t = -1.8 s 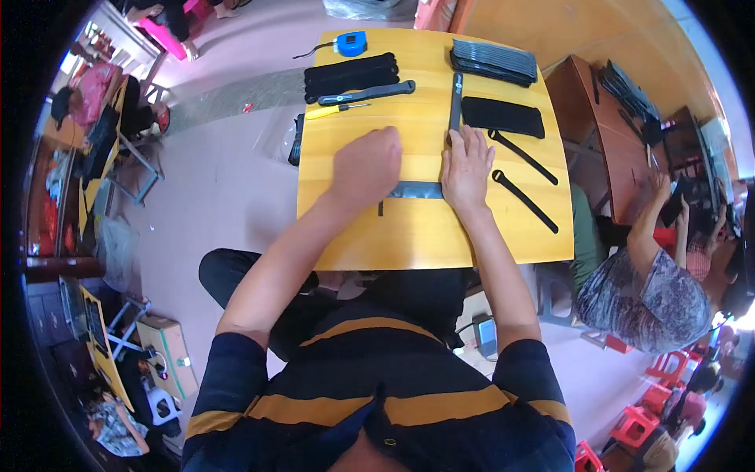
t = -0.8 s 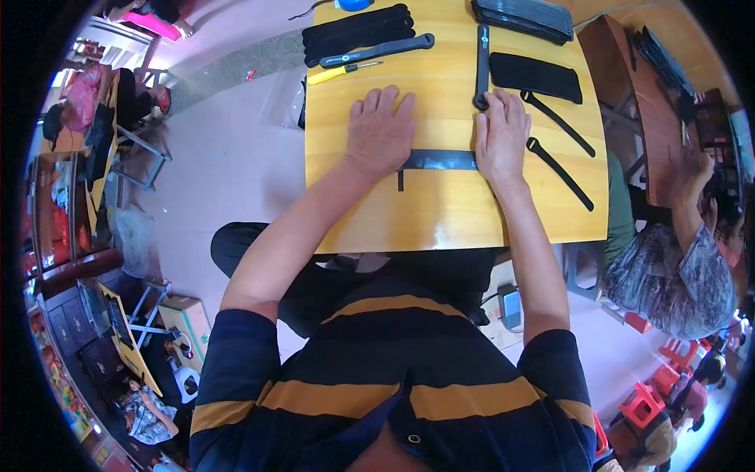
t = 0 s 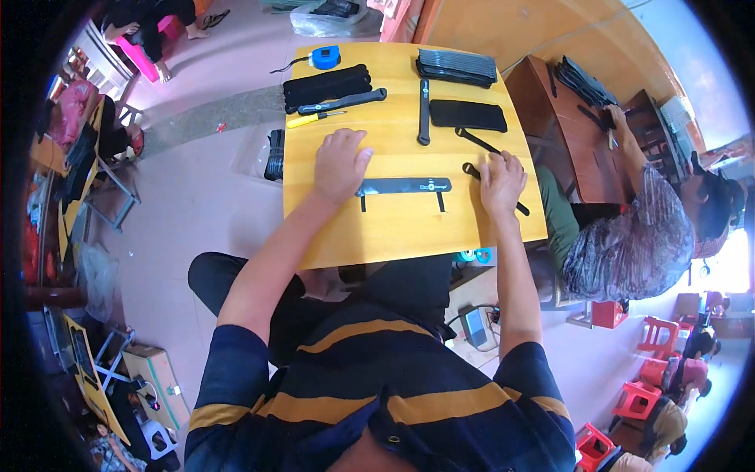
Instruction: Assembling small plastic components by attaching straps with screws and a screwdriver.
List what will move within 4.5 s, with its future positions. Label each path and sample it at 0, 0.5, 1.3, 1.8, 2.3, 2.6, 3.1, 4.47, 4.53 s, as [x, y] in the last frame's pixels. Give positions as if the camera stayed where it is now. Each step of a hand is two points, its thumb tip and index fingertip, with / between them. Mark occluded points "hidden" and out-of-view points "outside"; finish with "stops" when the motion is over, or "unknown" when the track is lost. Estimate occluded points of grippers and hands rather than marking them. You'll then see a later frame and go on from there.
black hook-and-loop strap: [517, 205] [493, 200] [416, 239] [414, 235] [408, 207] [404, 195] stops
left hand: [369, 152]/[363, 135] [368, 204]/[368, 187] [399, 234]/[396, 242] [370, 226]/[370, 233] [351, 217]/[349, 224] [349, 211]/[348, 221] [352, 205]/[348, 213] stops
right hand: [482, 166]/[492, 155] [476, 176]/[486, 173] [412, 247]/[419, 241] [433, 254]/[435, 245] [454, 214]/[452, 219] [454, 199]/[452, 207] stops

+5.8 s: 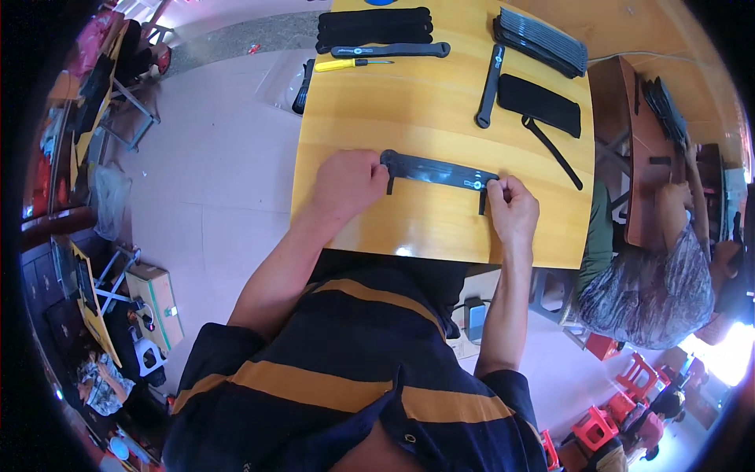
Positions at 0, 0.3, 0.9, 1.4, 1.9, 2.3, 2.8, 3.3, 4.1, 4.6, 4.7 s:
left hand: [382, 168]/[370, 175] [380, 167]/[371, 172] [384, 154]/[371, 167] [386, 112]/[390, 107] [432, 124]/[433, 113] [422, 127]/[427, 118] [422, 124]/[426, 117] [461, 149]/[465, 137] [412, 123]/[410, 107] stops
right hand: [493, 182]/[495, 190] [493, 179]/[496, 187] [493, 175]/[496, 183] [483, 152]/[493, 128] [433, 126]/[436, 98] [477, 137]/[477, 110] [496, 142]/[507, 115] [489, 139]/[504, 113] [507, 142]/[522, 122] stops

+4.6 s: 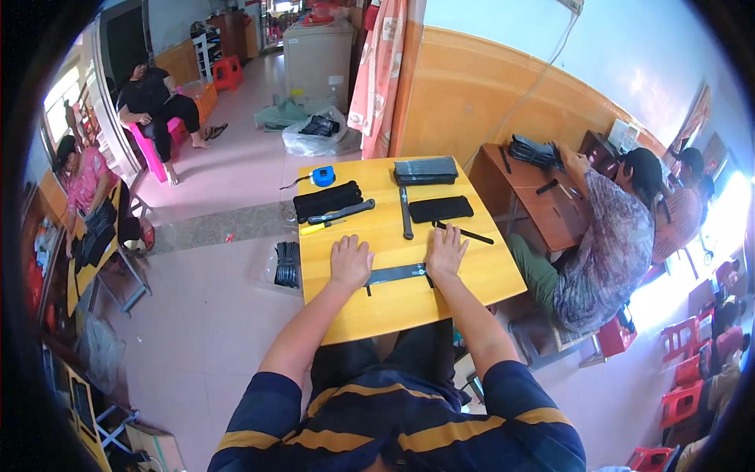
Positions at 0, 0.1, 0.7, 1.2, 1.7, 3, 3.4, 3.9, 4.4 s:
black hook-and-loop strap: [466, 232] [466, 232] [466, 232] [462, 232] [458, 245] [470, 244] [469, 245] [462, 244] [449, 249]
right hand: [434, 245]/[437, 231] [434, 246]/[436, 230] [440, 238]/[448, 227] [450, 234]/[456, 225] [454, 241]/[460, 238] [461, 238]/[461, 235] [450, 236]/[453, 229] [451, 235]/[455, 233] [448, 231]/[444, 231]

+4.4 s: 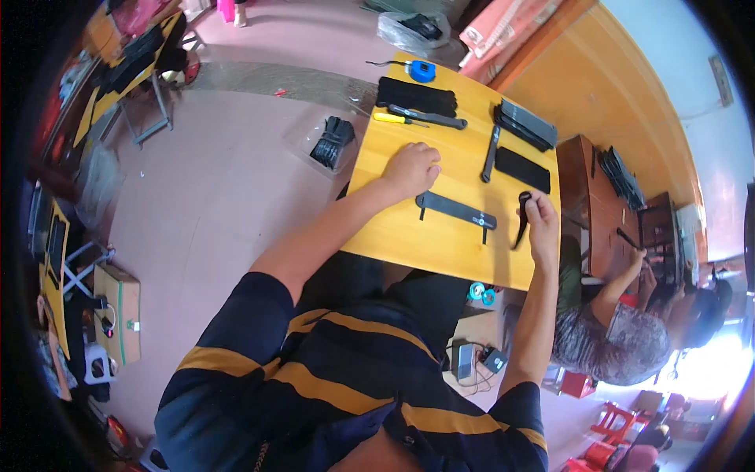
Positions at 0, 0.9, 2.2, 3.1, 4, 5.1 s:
black hook-and-loop strap: [523, 219] [490, 244] [442, 246] [451, 224] stops
left hand: [440, 168]/[438, 164] [459, 259]/[462, 254] [409, 230]/[405, 231] [406, 208]/[399, 215] [407, 207]/[400, 211] [413, 207]/[407, 208]
right hand: [530, 201]/[526, 198] [497, 216]/[486, 215] [463, 269]/[456, 259] [491, 234]/[489, 241] stops

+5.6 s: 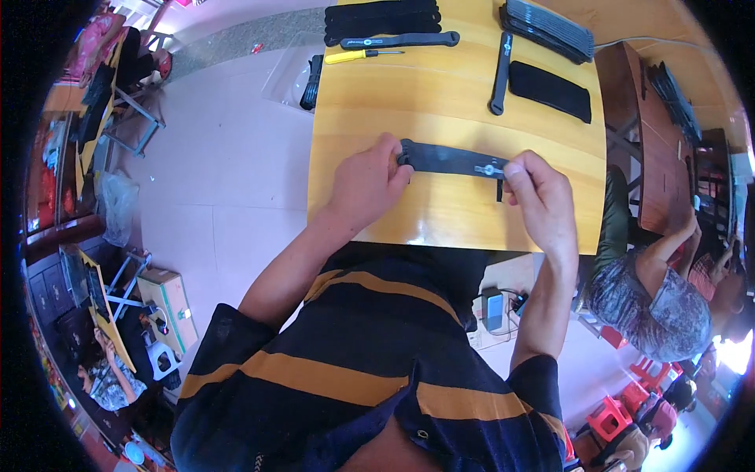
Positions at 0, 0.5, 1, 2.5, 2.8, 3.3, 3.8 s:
black hook-and-loop strap: [457, 166] [418, 161] [395, 153] [478, 205] [479, 209] [473, 188] [463, 174]
left hand: [404, 168]/[395, 159] [427, 163]/[420, 158] [378, 146]/[375, 153] [388, 215]/[382, 192] [395, 207]/[394, 210] [395, 178]/[390, 187] [396, 164]/[390, 168]
right hand: [506, 165]/[508, 179] [437, 147]/[437, 159] [459, 167]/[456, 162] [478, 176]/[458, 170] [476, 180]/[456, 173] [499, 180]/[488, 183] [486, 175]/[483, 182]

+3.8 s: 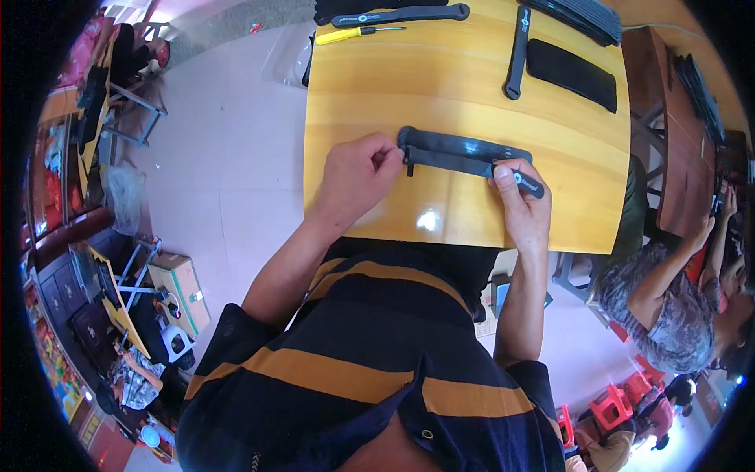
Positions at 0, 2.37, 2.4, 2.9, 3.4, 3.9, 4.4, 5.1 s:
black hook-and-loop strap: [472, 166] [470, 158] [471, 158] [464, 158] [461, 156] [461, 152] [465, 141] [465, 141]
left hand: [398, 154]/[392, 158] [414, 146]/[390, 146] [416, 147]/[391, 146] [416, 148]/[391, 145] [415, 148]/[389, 147] [412, 146]/[386, 144] [384, 110]/[386, 99] [439, 100]/[451, 82]
right hand: [497, 168]/[494, 174] [496, 161]/[496, 168] [499, 160]/[499, 168] [520, 164]/[524, 173] [522, 163]/[531, 173] [525, 162]/[535, 169] [486, 122]/[496, 102] [502, 109]/[502, 80]

